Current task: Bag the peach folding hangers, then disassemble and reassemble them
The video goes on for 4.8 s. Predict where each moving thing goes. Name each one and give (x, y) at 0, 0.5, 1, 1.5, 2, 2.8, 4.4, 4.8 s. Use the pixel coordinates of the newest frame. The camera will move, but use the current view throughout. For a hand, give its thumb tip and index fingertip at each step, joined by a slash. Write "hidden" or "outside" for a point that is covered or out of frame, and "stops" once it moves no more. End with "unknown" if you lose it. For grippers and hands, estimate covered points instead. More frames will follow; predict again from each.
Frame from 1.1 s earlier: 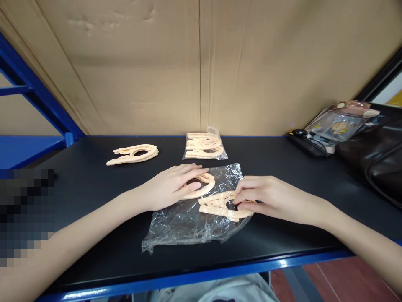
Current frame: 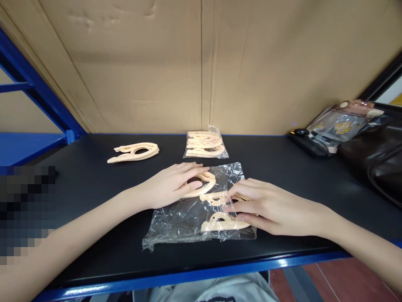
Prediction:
peach folding hanger: (225, 211) (223, 210) (219, 206) (213, 212) (205, 212) (197, 215) (181, 219) (181, 219)
right hand: (240, 216)/(227, 219) (241, 225)/(224, 222) (237, 221)/(227, 201) (236, 222)/(228, 224) (235, 232)/(217, 230) (226, 222)/(231, 215) (232, 214)/(236, 220) (244, 180)/(242, 183)

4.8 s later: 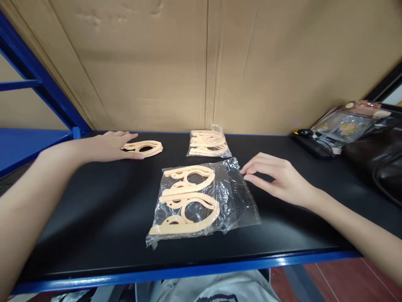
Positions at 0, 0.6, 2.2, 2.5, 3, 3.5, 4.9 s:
peach folding hanger: (141, 147) (141, 147) (156, 128) (206, 147) (210, 167) (212, 177) (240, 197)
right hand: (248, 178)/(246, 181) (246, 181)/(244, 184) (246, 178)/(240, 176) (227, 187)/(224, 139) (221, 167)/(208, 163) (213, 203)/(209, 149) (251, 207)/(239, 191)

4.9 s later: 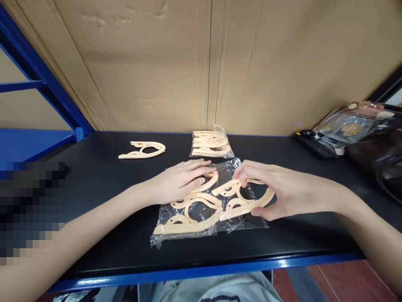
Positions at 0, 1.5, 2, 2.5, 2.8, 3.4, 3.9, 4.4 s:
clear plastic bag: (204, 204) (202, 208) (200, 208) (199, 209) (196, 208) (193, 208) (201, 193) (204, 192)
peach folding hanger: (245, 198) (196, 215) (189, 218) (184, 218) (181, 217) (177, 214) (193, 204) (193, 204)
left hand: (205, 181)/(217, 172) (207, 183)/(215, 168) (207, 181)/(215, 168) (207, 182)/(215, 169) (208, 180)/(215, 170) (194, 204)/(211, 172) (206, 190)/(218, 172) (206, 181)/(216, 164)
right hand: (256, 208)/(244, 192) (233, 223)/(235, 201) (223, 227)/(228, 206) (223, 216)/(227, 204) (220, 215)/(223, 202) (213, 218)/(209, 177) (228, 185)/(219, 179) (235, 186)/(223, 187)

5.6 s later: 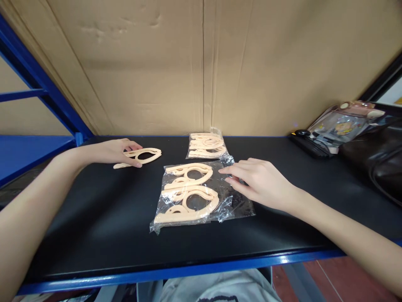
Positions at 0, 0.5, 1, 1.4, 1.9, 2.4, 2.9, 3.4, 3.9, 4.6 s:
peach folding hanger: (138, 157) (189, 163) (216, 182) (248, 170) (246, 183) (243, 181) (227, 183) (211, 183) (197, 187) (197, 186)
left hand: (146, 161)/(143, 150) (190, 173)/(192, 142) (215, 199)/(218, 152) (198, 170)/(201, 155) (200, 174)/(204, 163) (198, 169)/(204, 162) (198, 168)/(205, 161) (204, 183)/(211, 168) (205, 198)/(211, 170) (209, 199)/(214, 169)
right hand: (228, 179)/(221, 174) (225, 181)/(217, 159) (219, 200)/(213, 162) (257, 178)/(245, 158) (251, 193)/(239, 187) (249, 193)/(231, 169) (237, 198)/(224, 165) (229, 196)/(222, 153) (223, 192)/(217, 166) (218, 181)/(216, 162)

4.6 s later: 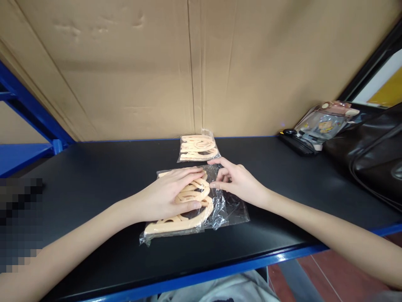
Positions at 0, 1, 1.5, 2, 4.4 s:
clear plastic bag: (193, 202) (186, 235) (199, 197) (199, 198) (203, 199)
left hand: (201, 205)/(206, 173) (181, 173)/(178, 173) (173, 169)/(171, 171) (164, 174)/(170, 182) (191, 200)/(195, 187)
right hand: (210, 185)/(207, 166) (224, 191)/(231, 191) (234, 165)/(229, 170) (238, 174)/(225, 183) (223, 187)/(233, 194)

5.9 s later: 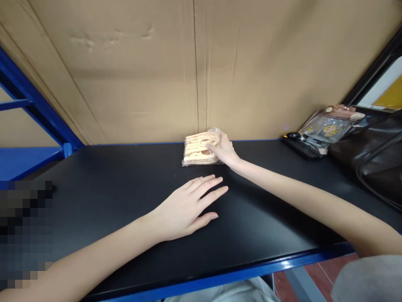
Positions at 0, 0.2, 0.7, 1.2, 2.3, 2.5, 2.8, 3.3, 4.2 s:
clear plastic bag: (203, 147) (203, 148) (203, 148) (203, 148) (205, 144) (210, 136) (214, 182) (208, 202) (209, 198)
left hand: (215, 213)/(226, 190) (212, 206)/(217, 182) (209, 206)/(206, 179) (208, 206)/(206, 180) (199, 178)/(196, 160) (186, 153)/(175, 142) (204, 169)/(206, 161) (205, 192)/(203, 179) (200, 189)/(202, 175)
right hand: (206, 145)/(216, 131) (213, 147)/(222, 130) (215, 204)/(206, 175) (218, 205)/(208, 181) (211, 140)/(215, 127) (216, 128)/(214, 110) (223, 149)/(232, 143) (239, 169)/(238, 171) (234, 172)/(220, 165)

